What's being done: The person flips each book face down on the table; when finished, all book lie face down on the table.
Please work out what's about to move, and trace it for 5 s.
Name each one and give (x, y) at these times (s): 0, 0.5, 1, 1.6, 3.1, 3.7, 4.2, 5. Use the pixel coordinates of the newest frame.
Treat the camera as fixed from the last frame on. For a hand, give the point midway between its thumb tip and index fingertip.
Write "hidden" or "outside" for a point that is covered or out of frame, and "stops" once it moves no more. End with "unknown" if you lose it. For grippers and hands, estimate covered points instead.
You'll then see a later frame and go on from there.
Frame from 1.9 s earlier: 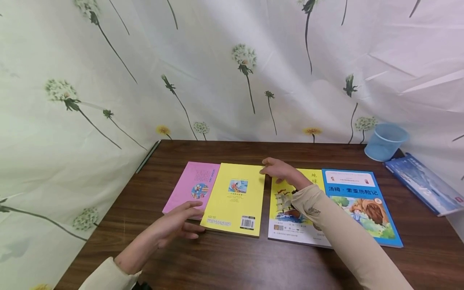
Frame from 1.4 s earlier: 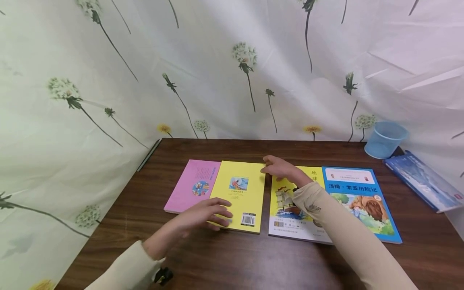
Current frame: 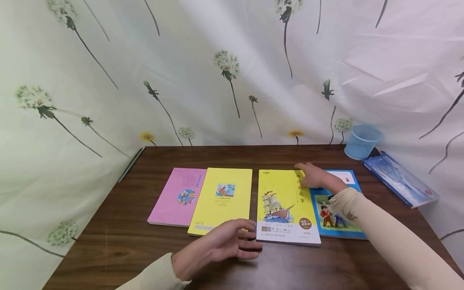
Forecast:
left hand: (245, 224) (244, 222) (252, 218) (255, 216) (253, 210) (251, 208) (255, 207) (259, 206)
right hand: (287, 174) (288, 174) (288, 175) (288, 175) (287, 174) (266, 166) (248, 161) (249, 153)

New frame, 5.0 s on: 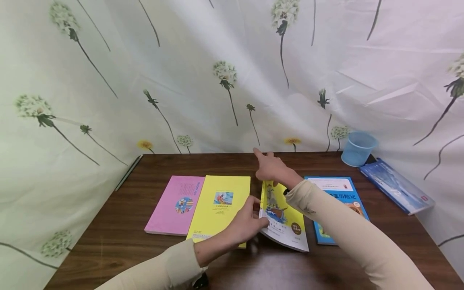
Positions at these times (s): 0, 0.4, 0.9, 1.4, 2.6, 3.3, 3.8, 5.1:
yellow and white book with a sailing ship cover: (283, 207) (286, 206) (293, 203) (297, 197) (287, 185) (283, 191) (281, 193) (279, 210)
left hand: (258, 213) (263, 207) (264, 211) (260, 212) (252, 208) (247, 213) (244, 213) (241, 223)
right hand: (247, 160) (250, 159) (260, 156) (276, 150) (291, 141) (290, 149) (288, 155) (282, 172)

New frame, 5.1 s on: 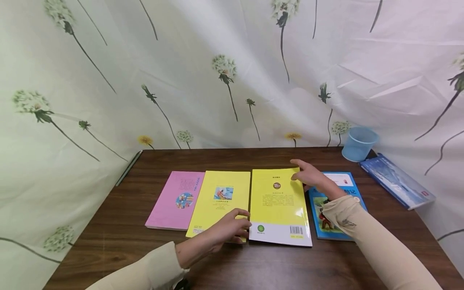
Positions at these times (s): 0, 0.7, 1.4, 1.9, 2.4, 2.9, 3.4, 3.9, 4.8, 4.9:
left hand: (241, 218) (240, 219) (244, 236) (244, 236) (244, 234) (241, 233) stops

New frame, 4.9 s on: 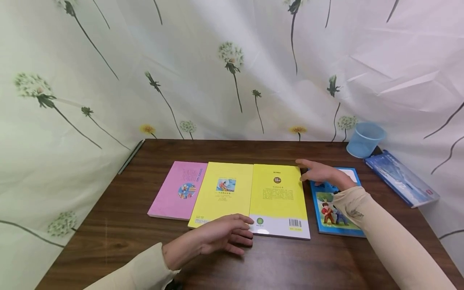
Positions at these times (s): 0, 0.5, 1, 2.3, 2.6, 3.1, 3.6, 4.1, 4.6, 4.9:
left hand: (241, 224) (255, 223) (293, 205) (309, 218) (312, 219) (314, 225) (312, 225) (305, 211) (313, 210) (311, 208)
right hand: (288, 169) (288, 170) (287, 169) (335, 174) (336, 175) (336, 175) (336, 175) (335, 175) (335, 175) (331, 175)

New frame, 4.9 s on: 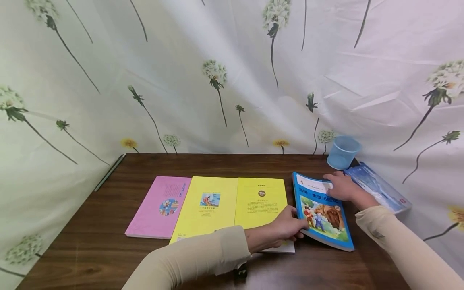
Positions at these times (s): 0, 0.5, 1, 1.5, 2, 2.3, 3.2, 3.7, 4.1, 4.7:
blue illustrated book: (321, 209) (321, 209) (323, 207) (326, 202) (327, 193) (329, 190) (324, 203) (320, 209) stops
left hand: (295, 219) (296, 219) (298, 217) (302, 214) (302, 218) (303, 216) (291, 219) (294, 228) (291, 230) (303, 248)
right hand: (314, 185) (281, 178) (282, 174) (293, 163) (318, 155) (328, 150) (326, 170) (321, 179) (318, 182) (317, 184)

